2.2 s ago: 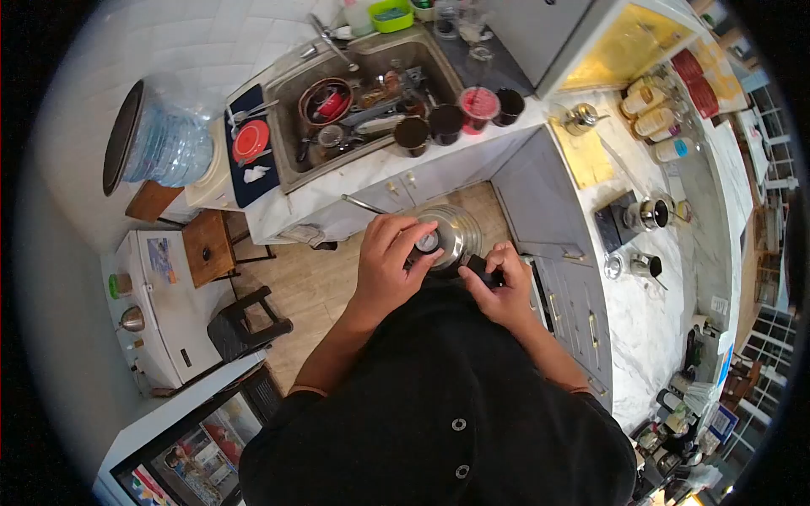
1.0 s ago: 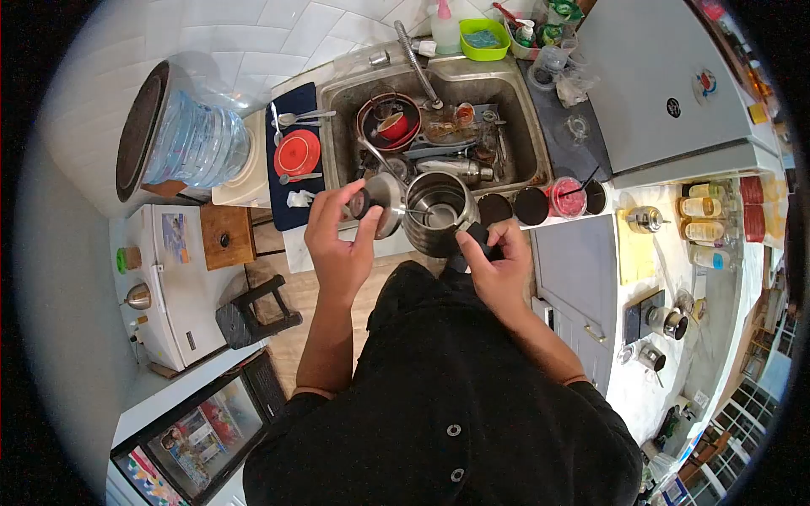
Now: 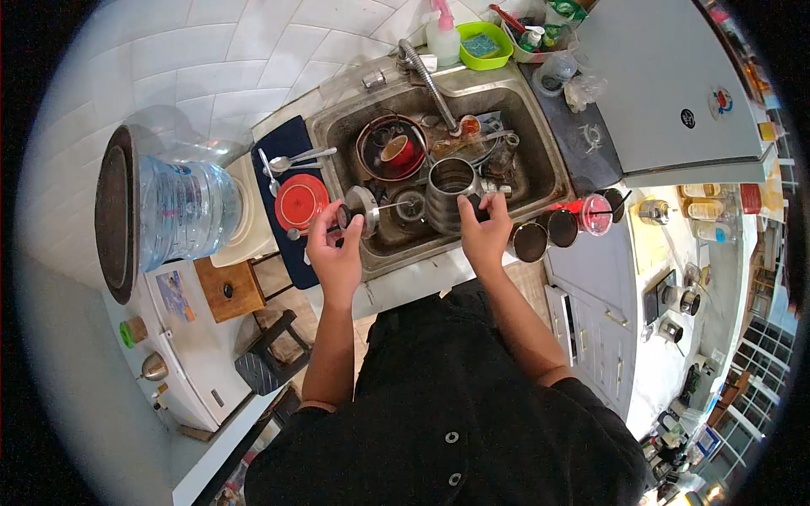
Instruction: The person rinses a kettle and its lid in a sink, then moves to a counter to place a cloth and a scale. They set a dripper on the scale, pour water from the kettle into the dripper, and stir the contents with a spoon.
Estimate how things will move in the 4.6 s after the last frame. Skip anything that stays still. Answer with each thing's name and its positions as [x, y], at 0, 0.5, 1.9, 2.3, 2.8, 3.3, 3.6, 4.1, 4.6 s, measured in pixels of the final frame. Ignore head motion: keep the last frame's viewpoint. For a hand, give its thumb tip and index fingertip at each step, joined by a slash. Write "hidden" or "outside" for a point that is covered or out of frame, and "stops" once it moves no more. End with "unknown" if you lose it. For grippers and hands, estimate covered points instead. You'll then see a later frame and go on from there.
ribbed steel gooseneck kettle with black handle: [453, 194] [455, 178] [453, 152] stops
steel kettle lid with thermometer: [359, 211] [358, 204] [366, 200] [375, 179] [390, 163] [396, 156] stops
left hand: [357, 214]/[340, 198] [356, 207]/[343, 193] [366, 201]/[352, 189] [379, 180]/[364, 172] [394, 163]/[377, 156] [400, 159]/[385, 151] [403, 160]/[388, 152] stops
right hand: [462, 194]/[481, 205] [460, 173]/[477, 185] [462, 162]/[477, 166] [467, 165]/[479, 166] [464, 170]/[485, 161] [464, 178]/[488, 164] [461, 182]/[484, 166] stops

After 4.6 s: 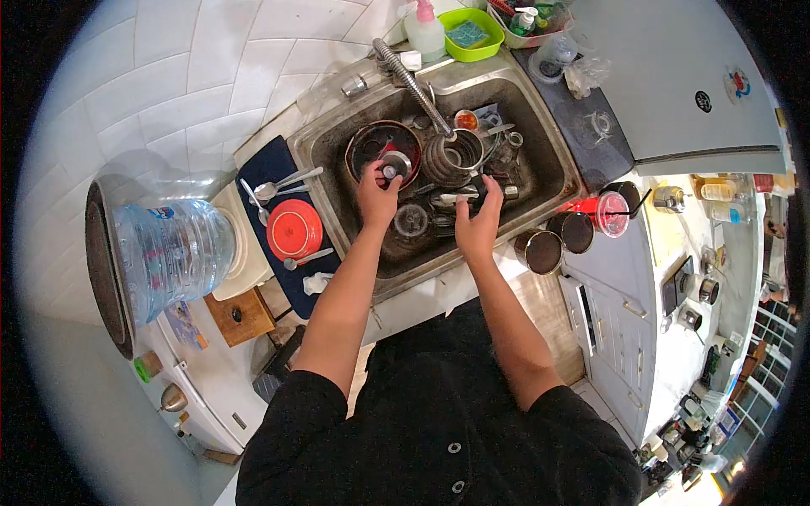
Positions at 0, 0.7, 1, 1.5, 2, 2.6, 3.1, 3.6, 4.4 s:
left hand: [400, 174]/[382, 159] [379, 218]/[366, 207] [373, 241]/[361, 229] [395, 281]/[382, 265] [500, 334]/[495, 316] [618, 323]/[620, 306] [649, 286]/[650, 269] [669, 259]/[671, 244] [673, 248]/[674, 236]
right hand: [460, 194]/[485, 172] [460, 197]/[486, 175] [460, 205]/[486, 179] [512, 298]/[541, 264] [610, 351]/[632, 329] [647, 361]/[659, 350] [665, 278]/[662, 269] [669, 204]/[656, 198] [673, 210]/[661, 210]

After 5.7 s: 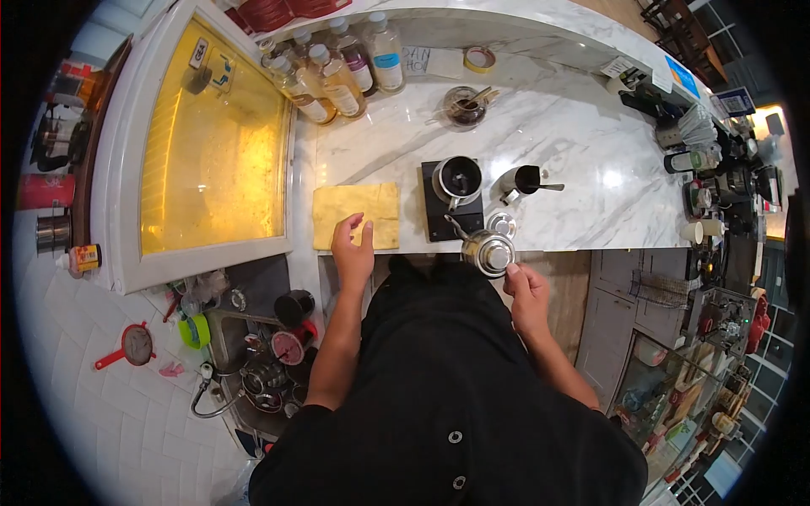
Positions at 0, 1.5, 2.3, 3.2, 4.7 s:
small smooth steel gooseneck kettle: [490, 253] [522, 217] stops
left hand: [368, 221]/[361, 214] [387, 196]/[375, 182] stops
right hand: [508, 262]/[510, 288] [537, 221]/[538, 250] [536, 234]/[537, 266] [541, 236]/[545, 268] [537, 227]/[541, 257]

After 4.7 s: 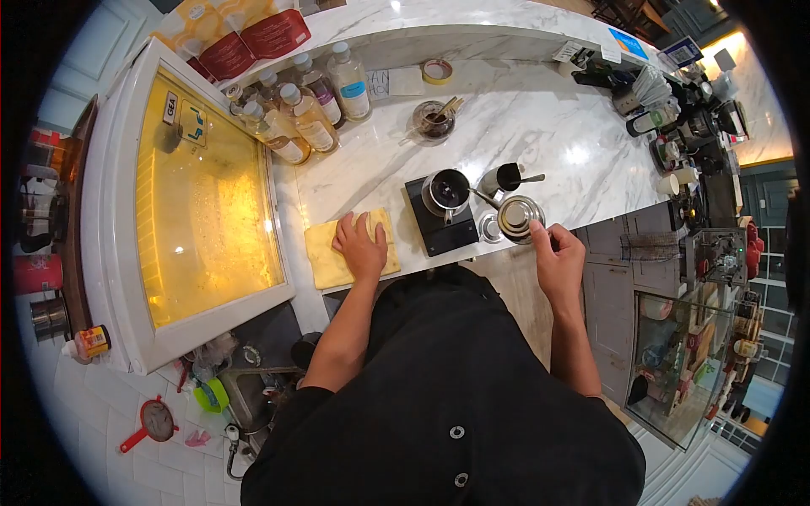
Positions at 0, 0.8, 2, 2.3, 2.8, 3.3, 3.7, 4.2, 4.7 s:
right hand: [533, 220]/[541, 246] [530, 214]/[541, 240] [533, 213]/[544, 240] [530, 219]/[542, 246] [524, 213]/[538, 239] [532, 214]/[544, 239] [521, 218]/[535, 244] [527, 209]/[539, 236] [515, 220]/[530, 245]

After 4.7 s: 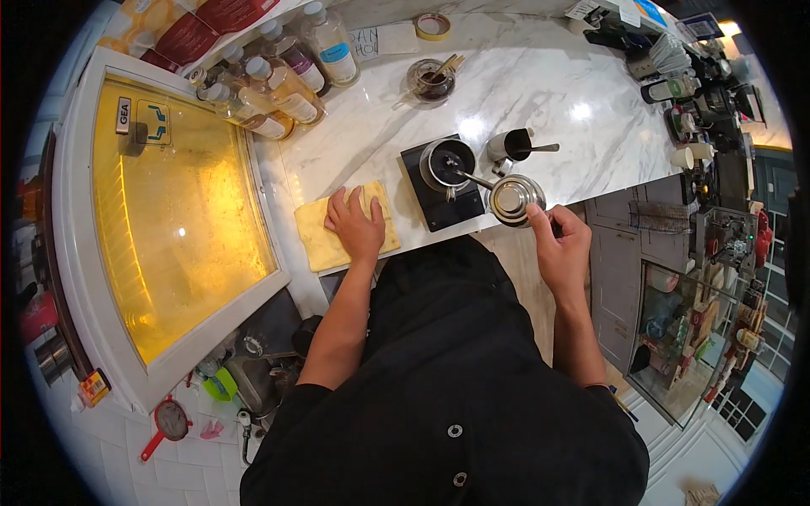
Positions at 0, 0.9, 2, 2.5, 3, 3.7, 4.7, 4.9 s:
small smooth steel gooseneck kettle: [516, 201] [527, 200] [528, 197] [537, 194] [530, 196] [532, 203] [529, 203] [534, 195]
right hand: [529, 203]/[544, 230] [542, 202]/[556, 231] [544, 198]/[559, 229] stops

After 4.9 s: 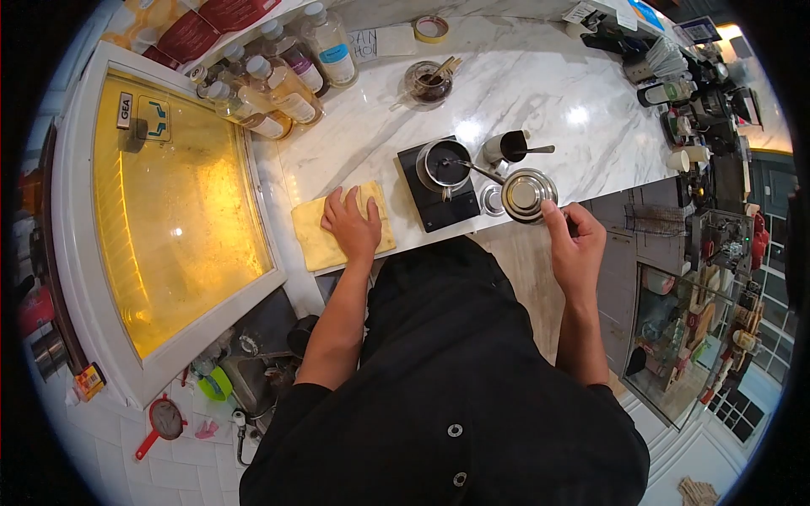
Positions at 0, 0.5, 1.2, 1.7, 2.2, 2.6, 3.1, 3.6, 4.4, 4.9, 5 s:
small smooth steel gooseneck kettle: [529, 195] [531, 196] [534, 198] [526, 195] [532, 203] [531, 196] [530, 205] [535, 200] [537, 168] [533, 154] [535, 150]
left hand: [371, 198]/[355, 184] [371, 198]/[355, 185] [371, 198]/[355, 185] [371, 198]/[355, 185] [371, 198]/[355, 185] [371, 198]/[355, 185] [371, 197]/[355, 185] [371, 198]/[355, 185] [371, 198]/[355, 186] [396, 217]/[376, 208] [396, 217]/[376, 208]

